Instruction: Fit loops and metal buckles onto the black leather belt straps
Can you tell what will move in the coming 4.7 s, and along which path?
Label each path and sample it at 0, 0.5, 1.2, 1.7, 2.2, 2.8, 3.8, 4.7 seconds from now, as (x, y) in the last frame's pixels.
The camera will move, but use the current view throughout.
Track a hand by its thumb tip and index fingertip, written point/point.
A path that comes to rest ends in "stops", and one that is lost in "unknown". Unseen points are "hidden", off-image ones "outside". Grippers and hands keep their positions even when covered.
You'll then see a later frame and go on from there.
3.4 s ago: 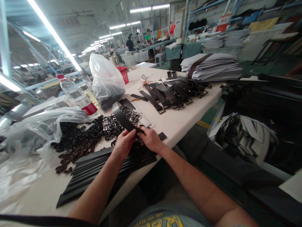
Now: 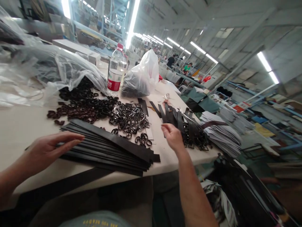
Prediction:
black leather belt strap: (115, 140) (103, 137) (99, 153) (96, 164) (90, 187) (93, 192) (102, 199) (130, 170)
left hand: (81, 144)/(82, 140) (85, 141)/(86, 140) (98, 137)/(98, 140) (77, 134)/(74, 137) (109, 176)/(112, 173) (103, 174)/(107, 185) (109, 187)/(112, 189) (114, 129)/(114, 132)
right hand: (165, 127)/(164, 126) (131, 152)/(133, 145) (122, 163)/(129, 154) (132, 178)/(136, 166) (109, 183)/(115, 168) (105, 183)/(112, 170) (116, 181)/(114, 181) (137, 166)/(138, 163)

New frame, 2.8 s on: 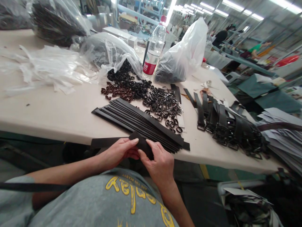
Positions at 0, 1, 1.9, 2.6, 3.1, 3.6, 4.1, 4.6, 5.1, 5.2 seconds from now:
black leather belt strap: (141, 144) (150, 150) (172, 138) (162, 131) (162, 140) (164, 138) (166, 142) (169, 142) (169, 137) (172, 136)
small black belt loop: hidden hidden (147, 109) (148, 123) (152, 134) (157, 136) hidden hidden hidden hidden
left hand: (140, 141)/(142, 151) (146, 151)/(147, 154) (147, 110)/(146, 112) (154, 124)/(150, 124) (154, 134)/(154, 132) (159, 140)/(159, 137) (158, 136)/(156, 138) (162, 139)/(158, 141) (164, 132)/(160, 135) (163, 130)/(162, 132)
right hand: (141, 148)/(146, 141) (149, 150)/(147, 150) (168, 144)/(168, 143) (158, 137)/(157, 136) (155, 142)/(154, 141) (155, 143)/(157, 133) (157, 139)/(154, 139) (155, 139)/(151, 139) (158, 140)/(152, 144) (162, 140)/(155, 146)

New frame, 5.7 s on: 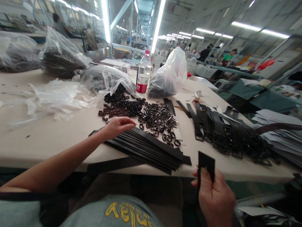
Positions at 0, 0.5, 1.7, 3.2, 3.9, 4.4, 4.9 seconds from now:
black leather belt strap: (206, 169) (174, 155) (173, 150) (175, 153) (173, 152) stops
left hand: (135, 129)/(136, 127) (125, 165)/(136, 158) (128, 162)/(134, 156) (130, 160)/(135, 156) (155, 123)/(158, 126) (149, 123)/(152, 120) (149, 121)/(149, 120)
right hand: (200, 167)/(195, 172) (174, 157)/(171, 162) (172, 153)/(170, 155) (174, 154)/(171, 160) stops

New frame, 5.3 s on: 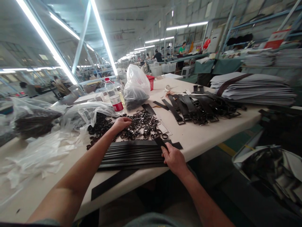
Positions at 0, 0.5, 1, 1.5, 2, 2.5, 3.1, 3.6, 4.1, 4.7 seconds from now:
black leather belt strap: (162, 144) (162, 144) (161, 144) (162, 144) (161, 144) (161, 145) (158, 143) (147, 150) (143, 150) (144, 153)
metal belt buckle: (131, 122) (129, 122) (130, 123) (129, 127) (134, 134) (129, 122) (131, 130) (131, 134) (128, 136) (130, 135)
left hand: (132, 123)/(132, 123) (129, 124)/(130, 123) (130, 124)/(130, 124) (129, 129)/(130, 128) (135, 137)/(135, 137) (129, 119)/(130, 123) (132, 131)/(131, 130) (130, 134)/(129, 134) (126, 134)/(126, 134) (131, 140)/(132, 132)
right hand: (162, 147)/(164, 153) (163, 147)/(164, 152) (162, 146)/(164, 152) (163, 147)/(164, 152) (162, 147)/(164, 152) (162, 147)/(164, 153) (157, 142)/(156, 149) (133, 133)/(133, 136) (129, 134)/(129, 137) (132, 134)/(132, 135)

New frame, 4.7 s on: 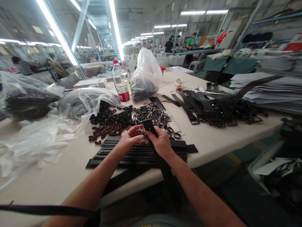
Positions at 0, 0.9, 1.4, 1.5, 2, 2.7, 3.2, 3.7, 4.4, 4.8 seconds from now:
black leather belt strap: (159, 154) (162, 153) (158, 155) (158, 155) (159, 155) (163, 159) (159, 146) (159, 147) (158, 154) (163, 154)
metal belt buckle: (143, 131) (144, 132) (146, 134) (146, 134) (149, 135) (142, 136) (145, 135) (145, 136) (145, 138) (146, 143)
left hand: (144, 137)/(143, 128) (144, 136)/(143, 128) (143, 134)/(144, 131) (143, 134)/(144, 130) (146, 137)/(145, 132) (146, 144)/(147, 137) (147, 140)/(146, 134) (143, 134)/(147, 135) (143, 134)/(145, 136) (145, 140)/(146, 143)
right hand: (145, 131)/(145, 132) (150, 132)/(150, 134) (151, 131)/(149, 134) (151, 131)/(150, 134) (154, 131)/(152, 133) (150, 135)/(149, 137) (150, 136)/(148, 136) (149, 136)/(148, 137) (149, 135)/(150, 135) (149, 139)/(151, 142)

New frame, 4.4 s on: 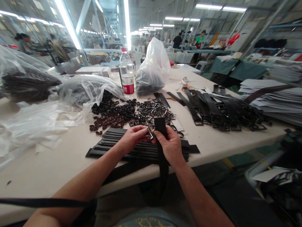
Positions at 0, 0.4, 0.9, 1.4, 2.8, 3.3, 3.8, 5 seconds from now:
black leather belt strap: (162, 151) (167, 151) (169, 148) (164, 145) (170, 138) (167, 136) (167, 136) (170, 139)
metal belt buckle: (150, 133) (151, 138) (152, 137) (148, 139) (156, 137) (155, 136) (156, 137) (157, 141)
left hand: (149, 129)/(150, 131) (150, 135)/(150, 139) (151, 134)/(155, 133) (154, 137)/(154, 140) (154, 141)/(150, 138) (153, 139)/(149, 137) (155, 140)/(151, 137) (153, 136)/(158, 133)
right hand: (154, 131)/(155, 130) (154, 134)/(155, 138) (157, 139)/(161, 144) (154, 138)/(158, 144) (164, 137)/(168, 143) (163, 135)/(168, 141) (164, 134)/(167, 141) (162, 138)/(165, 144)

